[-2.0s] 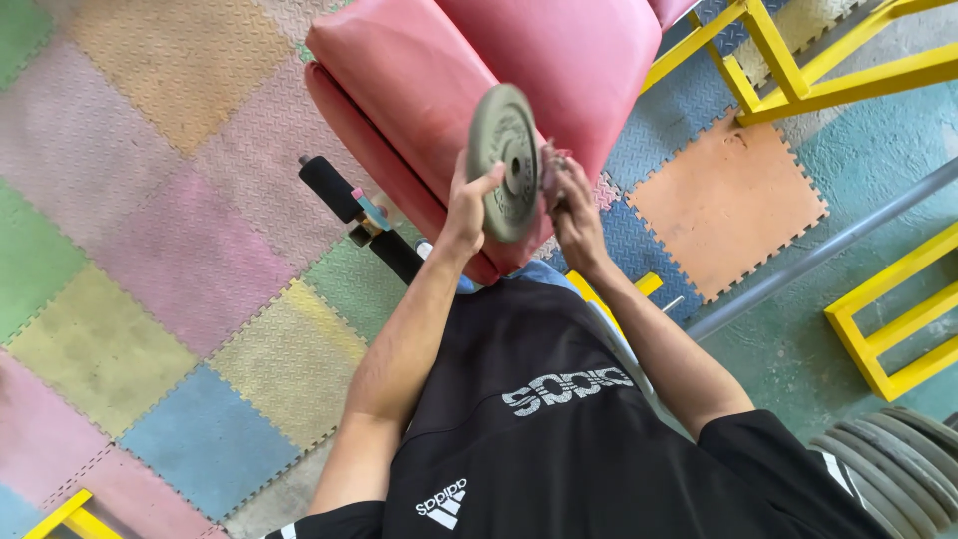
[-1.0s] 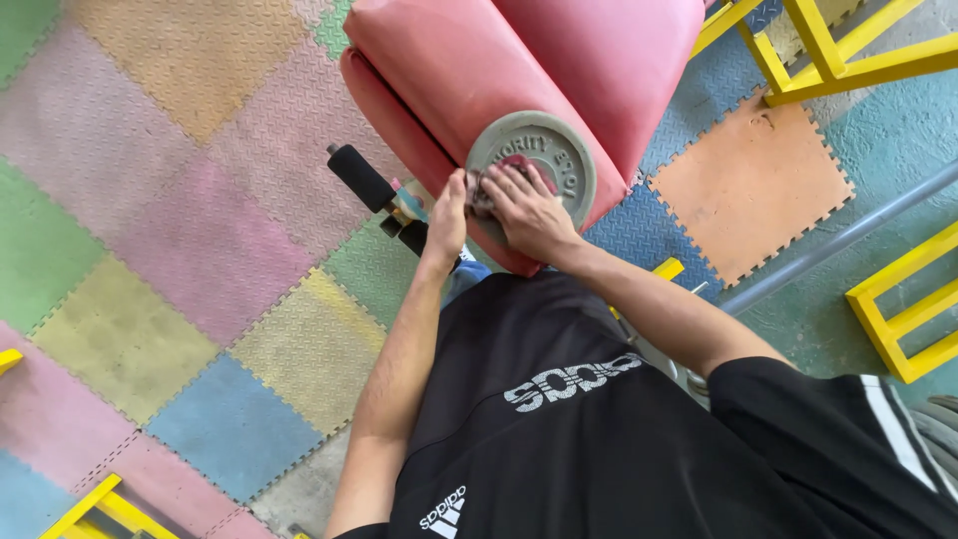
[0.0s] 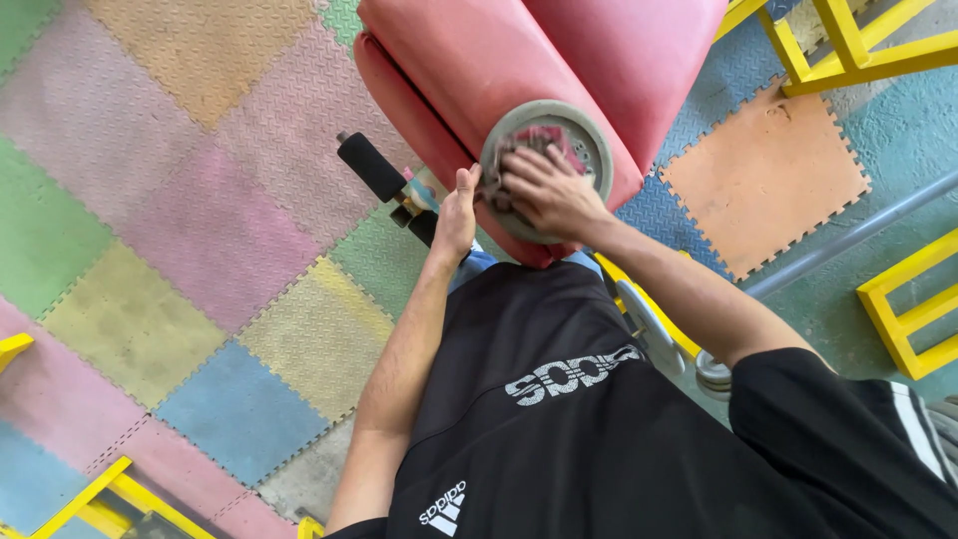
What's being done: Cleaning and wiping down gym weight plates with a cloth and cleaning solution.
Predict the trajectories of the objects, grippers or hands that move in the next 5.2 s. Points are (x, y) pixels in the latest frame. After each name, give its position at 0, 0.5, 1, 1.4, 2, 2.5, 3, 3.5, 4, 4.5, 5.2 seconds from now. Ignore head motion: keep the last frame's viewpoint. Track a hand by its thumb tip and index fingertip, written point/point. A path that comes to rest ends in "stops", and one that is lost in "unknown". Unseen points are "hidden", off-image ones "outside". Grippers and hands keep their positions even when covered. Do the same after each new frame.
gray-green weight plate: (545, 169) (545, 169) (547, 168) (546, 169) (547, 170) (547, 171) (543, 175) (540, 171) (547, 171) (550, 171) (605, 178)
checkered cloth with pink trim: (527, 165) (536, 197) (551, 208) (591, 176) (590, 182) (564, 131) (543, 105) (490, 137) (600, 176) (595, 189) (655, 181)
left hand: (460, 171)/(476, 167) (460, 172)/(477, 167) (470, 174)/(475, 167) (477, 176)/(477, 165) (481, 180)/(477, 166) (482, 178)/(477, 166) (484, 189)/(470, 169) (456, 201)/(435, 180) (517, 211)/(482, 162) (543, 249)/(577, 185) (617, 231)/(643, 158)
right hand: (517, 207)/(508, 187) (531, 237)/(511, 203) (550, 245)/(528, 217) (572, 208)/(569, 185) (578, 206)/(576, 179) (555, 160)/(544, 139) (534, 135)/(519, 109) (469, 178)/(456, 152) (588, 205)/(582, 179) (587, 214)/(587, 185) (688, 173)/(674, 159)

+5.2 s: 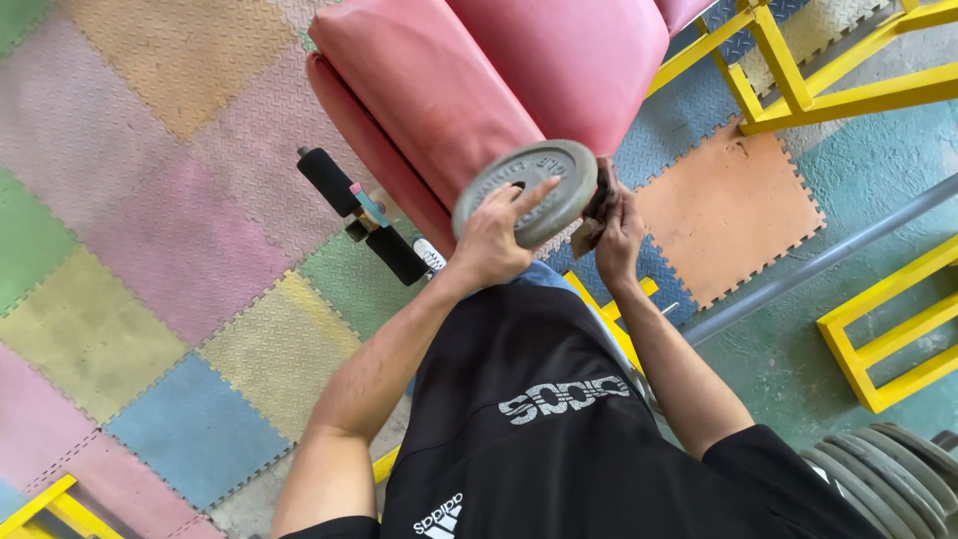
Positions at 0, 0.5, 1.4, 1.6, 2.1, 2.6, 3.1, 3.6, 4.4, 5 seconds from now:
gray-green weight plate: (524, 196) (524, 179) (479, 196) (462, 205) (461, 204) (458, 203) (539, 265) (573, 463) outside outside
checkered cloth with pink trim: (596, 205) (547, 134) (539, 181) (531, 172) (551, 105) (551, 105) (551, 105) (551, 105) hidden hidden
left hand: (539, 247)/(556, 177) (505, 239)/(517, 162) (451, 247)/(444, 188) (434, 253)/(417, 199) (410, 226)/(414, 208) (408, 216)/(416, 201) (496, 234)/(517, 220) (581, 436)/(599, 428) outside outside
right hand: (615, 196)/(604, 184) (561, 144)/(555, 113) (530, 139)/(529, 147) (516, 153)/(520, 152) (526, 160)/(525, 140) (493, 166)/(511, 162) (592, 290)/(577, 298) (590, 499)/(567, 495) outside outside

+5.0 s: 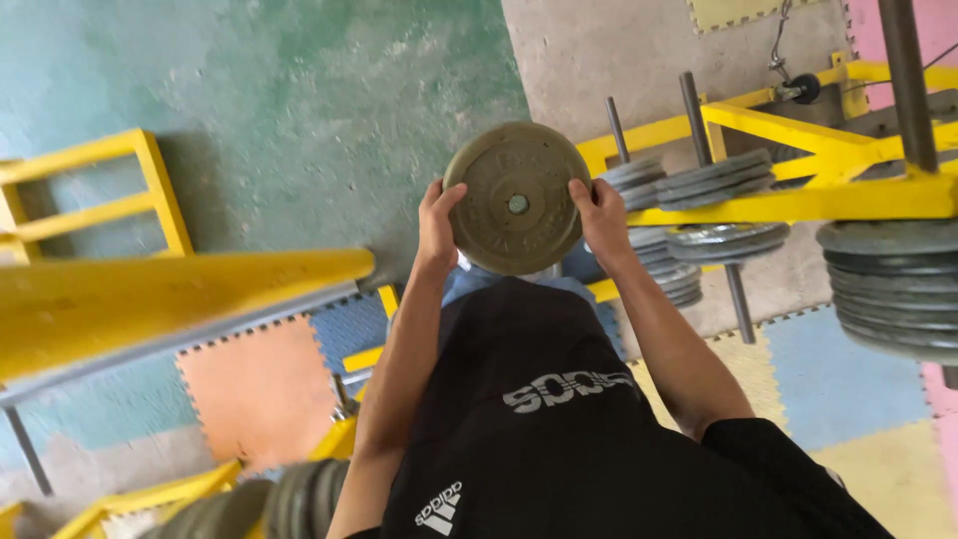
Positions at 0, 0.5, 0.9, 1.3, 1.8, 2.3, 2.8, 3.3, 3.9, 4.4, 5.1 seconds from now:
gray-green weight plate: (516, 201) (438, 125) (418, 48) outside outside outside outside outside outside (936, 6) (941, 120)
left hand: (457, 185)/(465, 174) (341, 98)/(393, 97) (316, 22)/(372, 24) outside outside outside outside outside outside outside/(942, 34) outside/(946, 140)
right hand: (574, 177)/(579, 198) (502, 108)/(511, 132) (484, 36)/(495, 64) outside outside outside outside outside outside (859, 16)/(871, 35) (870, 130)/(879, 151)

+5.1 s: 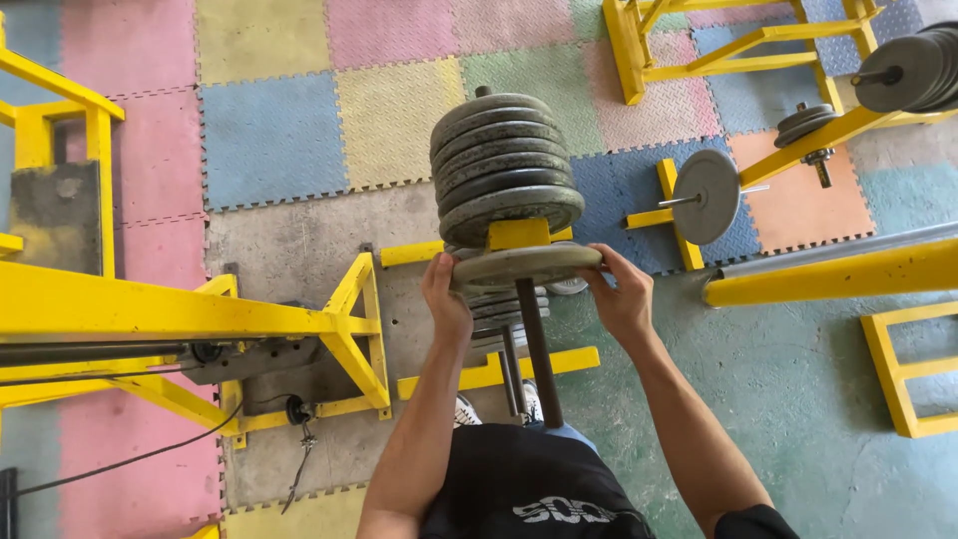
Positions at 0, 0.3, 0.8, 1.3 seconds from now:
left hand: (442, 255)/(462, 263) (438, 257)/(454, 264) (469, 302)/(471, 302) (612, 323)/(610, 322)
right hand: (580, 266)/(588, 244) (577, 263)/(587, 240) (597, 301)/(615, 268) (721, 339)/(716, 323)

